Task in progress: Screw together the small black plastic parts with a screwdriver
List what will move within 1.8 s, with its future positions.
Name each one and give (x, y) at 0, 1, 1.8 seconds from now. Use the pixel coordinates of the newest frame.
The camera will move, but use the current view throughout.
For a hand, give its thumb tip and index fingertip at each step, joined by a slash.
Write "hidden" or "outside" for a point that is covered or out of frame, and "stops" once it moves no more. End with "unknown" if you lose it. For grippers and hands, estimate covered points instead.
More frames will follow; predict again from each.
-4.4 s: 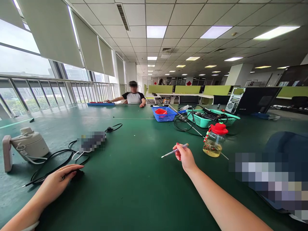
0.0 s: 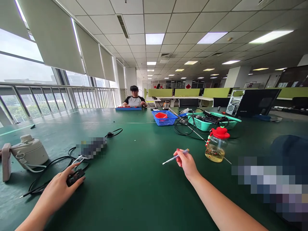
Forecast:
left hand: (83, 176)/(79, 167) (83, 179)/(85, 170) (83, 179)/(85, 170)

